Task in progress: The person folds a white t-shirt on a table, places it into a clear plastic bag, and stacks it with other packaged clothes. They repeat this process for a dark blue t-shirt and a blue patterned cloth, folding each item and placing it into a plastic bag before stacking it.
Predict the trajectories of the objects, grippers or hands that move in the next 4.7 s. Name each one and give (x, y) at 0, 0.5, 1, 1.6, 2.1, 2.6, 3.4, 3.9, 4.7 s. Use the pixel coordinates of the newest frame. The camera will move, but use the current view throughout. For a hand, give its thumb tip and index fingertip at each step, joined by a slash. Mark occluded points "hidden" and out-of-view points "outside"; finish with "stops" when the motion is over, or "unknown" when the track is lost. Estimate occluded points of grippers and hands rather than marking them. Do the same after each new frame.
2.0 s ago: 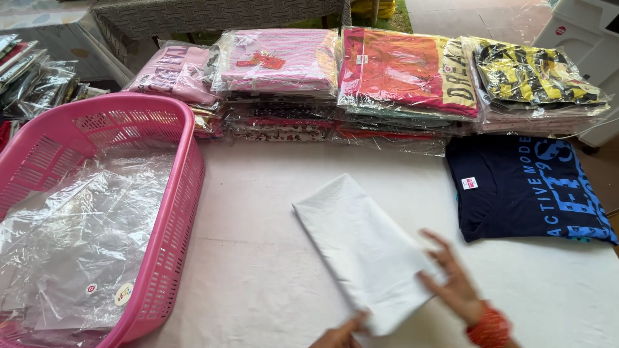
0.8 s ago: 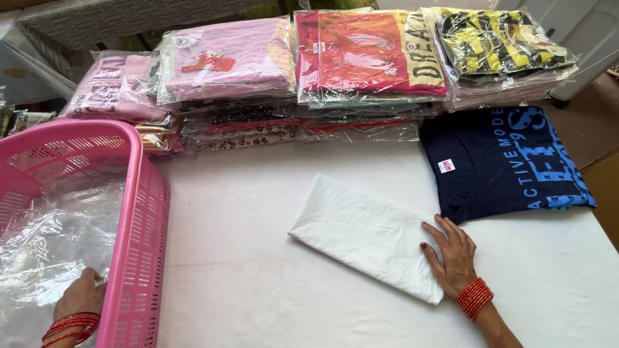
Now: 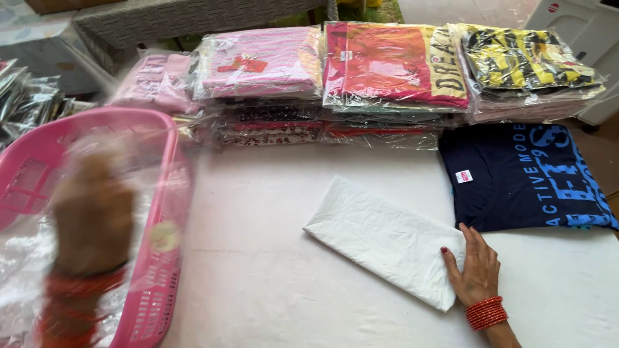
clear plastic bag with round sticker: (121, 184) (309, 198) (289, 219) (294, 214) (290, 208) (286, 207) (286, 196) (278, 198) (267, 201)
left hand: (129, 188)/(127, 184) (324, 176)/(330, 171) (319, 218)/(317, 206) (335, 259)/(336, 245) (325, 225)/(326, 229) (334, 221)/(320, 227) (320, 226)/(319, 234) (299, 215)/(321, 190) (291, 224)/(313, 195)
right hand: (443, 252)/(463, 227) (401, 228)/(407, 195) (362, 232)/(364, 202) (362, 214)/(363, 203) (372, 225)/(376, 206) (334, 245)/(331, 234) (355, 239)/(351, 224) (446, 268)/(478, 262) (436, 262)/(444, 254)

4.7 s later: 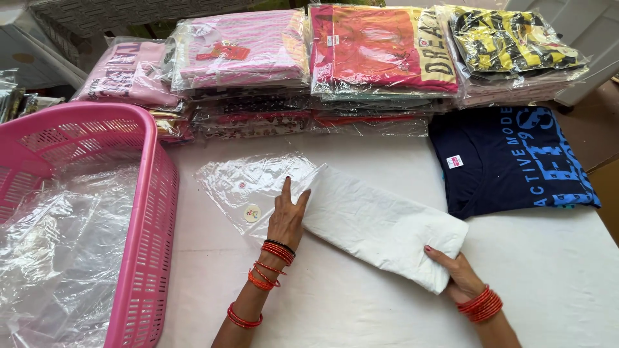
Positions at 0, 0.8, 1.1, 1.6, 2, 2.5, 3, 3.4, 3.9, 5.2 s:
folded white t-shirt: (383, 226) (426, 268) (422, 265) (424, 276) (427, 267) (403, 281) (411, 263) (405, 262) (398, 264) (380, 267)
clear plastic bag with round sticker: (261, 198) (271, 209) (277, 209) (275, 209) (274, 208) (289, 202) (292, 210) (300, 206) (299, 206) (313, 215)
left hand: (283, 218)/(305, 188) (298, 230)/(319, 206) (310, 242)/(314, 240) (318, 242)/(321, 239) (306, 242)/(325, 216) (319, 237)/(339, 203) (326, 249)/(353, 208) (343, 230)/(360, 206) (339, 214)/(359, 186) (367, 237)/(368, 230)
right hand: (430, 249)/(436, 240) (444, 243)/(450, 210) (407, 235)/(400, 204) (387, 316)/(392, 262) (417, 271)/(390, 244) (416, 285)/(380, 262) (409, 261)/(388, 233) (403, 262)/(388, 238) (397, 260)/(388, 255) (378, 271)/(359, 256)

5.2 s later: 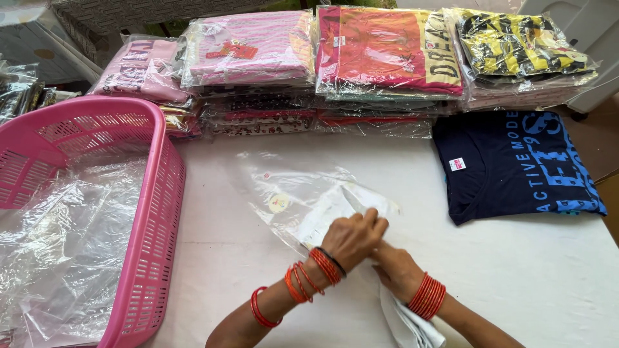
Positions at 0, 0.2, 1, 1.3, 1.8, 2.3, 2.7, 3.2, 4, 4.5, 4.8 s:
folded white t-shirt: (379, 259) (382, 249) (331, 202) (330, 204) (328, 204) (331, 206) (327, 205) (333, 207) (333, 207) (332, 212) (328, 210)
clear plastic bag with round sticker: (314, 205) (315, 193) (333, 207) (333, 207) (333, 207) (336, 208) (333, 209) (335, 209) (335, 209) (333, 214) (328, 212)
left hand: (367, 229)/(368, 222) (376, 242)/(372, 238) (392, 268)/(395, 261) (375, 256)/(377, 249) (374, 270)/(383, 254) (382, 264)/(390, 248) (381, 277)/(391, 257) (374, 295)/(380, 260) (340, 282)/(309, 245) (339, 285)/(338, 275) (314, 285)/(313, 279)
right hand: (377, 264)/(359, 248) (387, 243)/(383, 213) (328, 210)/(324, 185) (368, 236)/(368, 208) (368, 243)/(372, 226) (382, 247)/(391, 230) (369, 230)/(374, 220) (451, 226)/(444, 214) (401, 222)/(401, 196) (399, 226)/(388, 213) (397, 243)/(384, 210)

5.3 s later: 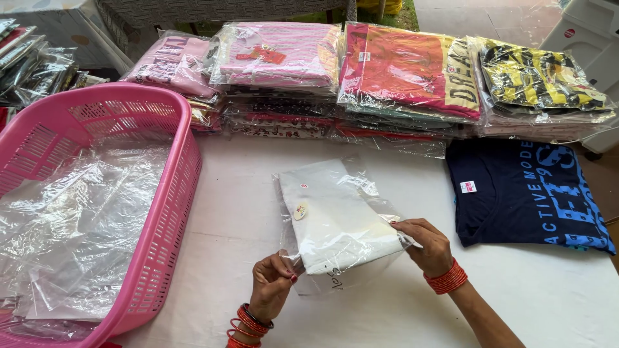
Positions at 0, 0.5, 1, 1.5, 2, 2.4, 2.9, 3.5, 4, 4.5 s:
folded white t-shirt: (337, 218) (326, 222) (317, 213) (323, 249) (314, 249) (319, 247) (338, 231) (322, 144) outside (269, 32)
clear plastic bag with round sticker: (337, 222) (326, 224) (319, 212) (326, 253) (316, 254) (321, 251) (340, 238) (325, 155) (260, 10) (269, 39)
left hand: (290, 278)/(282, 276) (276, 262)/(271, 243) (312, 257)/(318, 227) (263, 278)/(279, 266) (240, 287)/(248, 247) (261, 264)/(249, 242) (265, 257)/(257, 226) (235, 148)/(236, 116) (183, 12)/outside (208, 40)/(198, 17)
right hand: (395, 238)/(393, 223) (378, 227)/(376, 223) (353, 232)/(354, 231) (317, 332)/(318, 324) (364, 211)/(376, 189) (370, 222)/(372, 197) (406, 231)/(402, 199) (410, 151)/(411, 115) (338, 9)/outside (332, 38)/(337, 22)

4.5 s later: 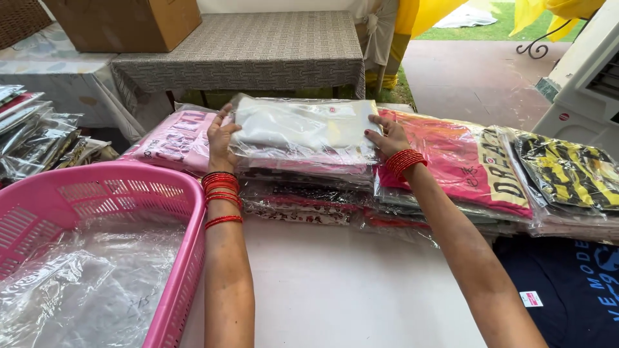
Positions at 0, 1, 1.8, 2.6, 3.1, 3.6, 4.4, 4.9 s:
folded white t-shirt: (305, 124) (303, 124) (346, 155) stops
clear plastic bag with round sticker: (305, 130) (303, 128) (347, 159) stops
plain clear plastic bag: hidden hidden hidden (116, 297) (109, 309) (116, 327) outside outside
navy t-shirt with blue lettering: (566, 295) (566, 295) (566, 295) (566, 295) (605, 331) outside stops
left hand: (239, 126)/(231, 104) (271, 117)/(255, 100) (278, 154)/(252, 132) unknown
right hand: (367, 131)/(370, 115) (345, 137)/(360, 117) (513, 283)/(521, 251) outside outside outside outside/(486, 346) outside

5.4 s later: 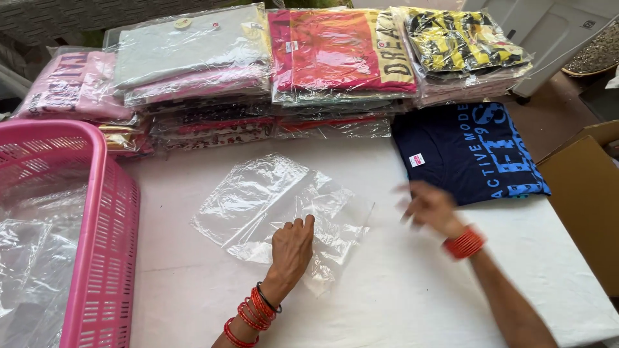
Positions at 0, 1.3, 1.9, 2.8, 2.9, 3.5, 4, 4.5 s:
plain clear plastic bag: (282, 218) (272, 239) (272, 239) (272, 239) (272, 239) (272, 239) (272, 239) (259, 230)
navy t-shirt with blue lettering: (469, 154) (463, 150) (436, 143) (337, 216) (337, 217) (322, 213) (323, 199) (404, 195)
left hand: (305, 235)/(309, 225) (483, 194)/(461, 129) (445, 138)/(449, 129) (290, 211)/(288, 200) (295, 230)/(283, 215) (344, 239)/(331, 216) (343, 211)/(344, 202) (318, 254)/(308, 241)
right hand: (409, 208)/(401, 188) (501, 124)/(491, 112) (482, 132)/(490, 106) (379, 194)/(375, 177) (383, 205)/(379, 185) (367, 228)/(349, 202) (350, 222)/(343, 194) (437, 204)/(419, 183)

